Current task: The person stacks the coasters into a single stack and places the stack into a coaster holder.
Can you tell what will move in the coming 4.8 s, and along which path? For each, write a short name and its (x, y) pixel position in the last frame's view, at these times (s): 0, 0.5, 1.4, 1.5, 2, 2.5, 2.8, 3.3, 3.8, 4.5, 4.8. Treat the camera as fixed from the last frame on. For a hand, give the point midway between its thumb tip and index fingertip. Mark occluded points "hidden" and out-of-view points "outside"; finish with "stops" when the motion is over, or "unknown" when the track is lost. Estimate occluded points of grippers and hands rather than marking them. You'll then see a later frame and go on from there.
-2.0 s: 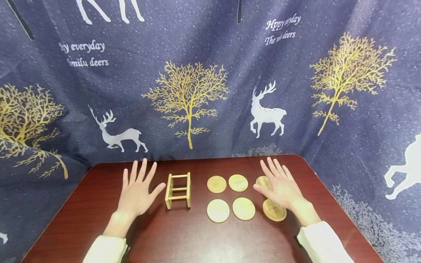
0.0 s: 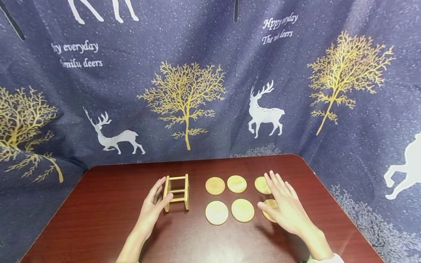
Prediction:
round wooden coaster: (271, 210) (271, 210) (271, 210) (271, 210) (271, 210) (271, 210) (273, 210) (273, 210) (271, 209) (266, 204) (263, 204)
right hand: (261, 189) (260, 193) (264, 199) (264, 200) (264, 207) (266, 210) (267, 211) (267, 211) (266, 208) (260, 204) (258, 204)

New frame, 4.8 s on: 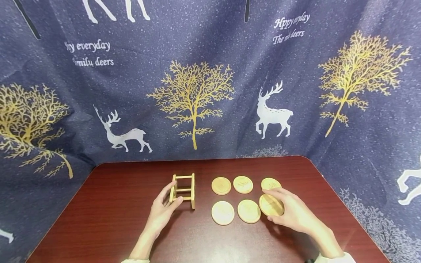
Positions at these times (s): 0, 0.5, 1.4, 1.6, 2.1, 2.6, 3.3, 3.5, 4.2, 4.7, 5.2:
round wooden coaster: (271, 205) (265, 205) (257, 206) (256, 207) (253, 207) (251, 209) (249, 209) stops
right hand: (265, 205) (259, 204) (252, 206) (251, 206) (249, 207) (247, 208) (245, 209) stops

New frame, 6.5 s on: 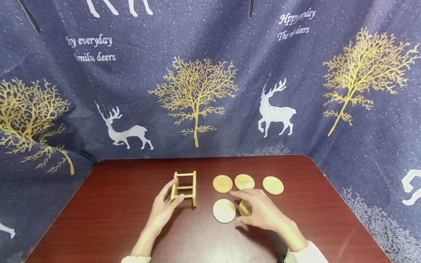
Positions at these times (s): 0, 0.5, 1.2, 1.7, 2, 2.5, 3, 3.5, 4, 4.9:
right hand: (233, 207) (228, 209) (222, 210) (221, 209) (220, 208) (217, 208) (218, 211) (219, 211) stops

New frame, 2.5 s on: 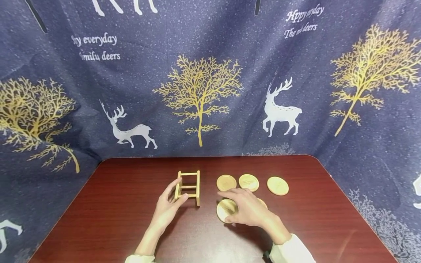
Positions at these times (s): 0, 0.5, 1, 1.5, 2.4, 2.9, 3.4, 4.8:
round wooden coaster: (228, 210) (228, 210) (228, 210) (228, 211) (229, 211) (229, 211) (230, 211) (242, 205)
right hand: (221, 208) (222, 211) (223, 211) (224, 214) (225, 214) (224, 214) (226, 213) (237, 207)

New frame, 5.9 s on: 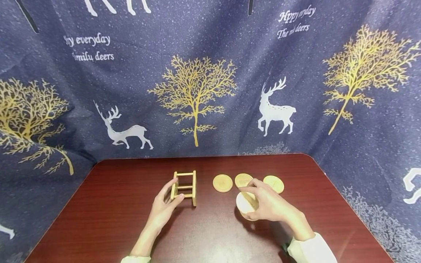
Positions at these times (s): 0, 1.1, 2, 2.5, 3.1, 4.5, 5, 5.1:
right hand: (242, 204) (247, 207) (246, 210) (246, 210) (245, 207) (256, 181) (258, 178) (260, 178)

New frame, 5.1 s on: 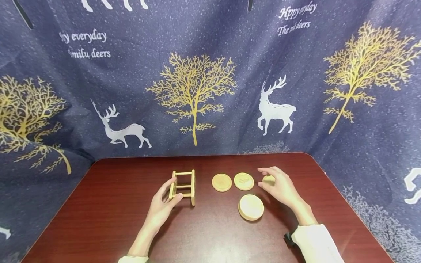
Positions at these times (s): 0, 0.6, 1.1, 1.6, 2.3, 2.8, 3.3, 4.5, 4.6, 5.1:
right hand: (259, 177) (263, 177) (265, 178) (266, 180) (266, 182) (267, 184) (268, 186) (264, 185) (264, 186) (262, 188)

